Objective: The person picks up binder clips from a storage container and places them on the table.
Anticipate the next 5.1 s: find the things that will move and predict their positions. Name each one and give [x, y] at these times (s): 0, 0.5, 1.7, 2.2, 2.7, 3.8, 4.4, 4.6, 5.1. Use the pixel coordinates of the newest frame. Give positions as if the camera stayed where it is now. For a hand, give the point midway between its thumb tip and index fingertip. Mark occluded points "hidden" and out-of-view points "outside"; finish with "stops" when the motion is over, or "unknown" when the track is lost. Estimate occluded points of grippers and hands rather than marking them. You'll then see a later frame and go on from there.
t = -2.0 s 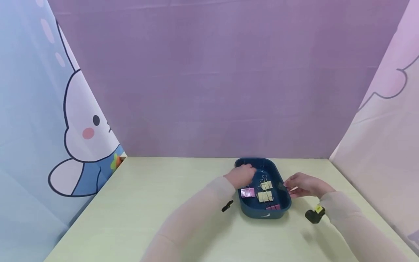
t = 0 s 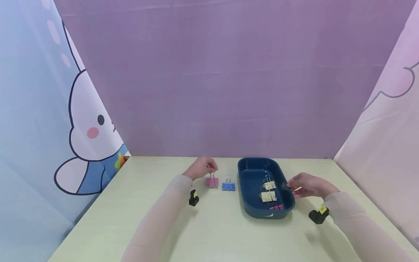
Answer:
pink binder clip: [276, 207] [276, 207] [276, 207] [276, 207] [276, 207] [275, 200] [271, 193] [269, 190] [260, 180]
left hand: [213, 171] [216, 174] [220, 165] [269, 186] [275, 201] [267, 192] [261, 185] [260, 182] [252, 173]

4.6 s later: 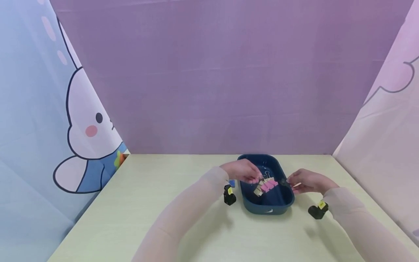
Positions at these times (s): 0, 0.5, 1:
pink binder clip: [269, 186] [260, 176] [224, 155]
left hand: [260, 178] [252, 170] [218, 148]

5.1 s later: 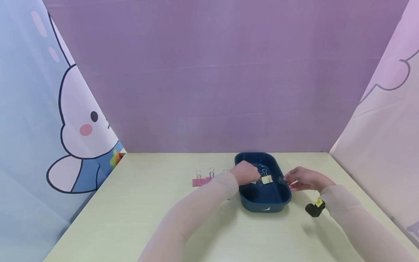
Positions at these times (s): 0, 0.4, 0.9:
large yellow binder clip: [253, 182] [258, 169] [217, 145]
left hand: [252, 179] [253, 162] [215, 137]

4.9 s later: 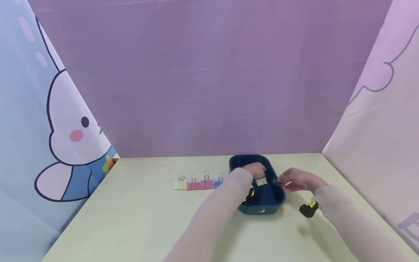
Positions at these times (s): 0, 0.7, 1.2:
small yellow binder clip: [261, 182] [262, 186] [239, 157]

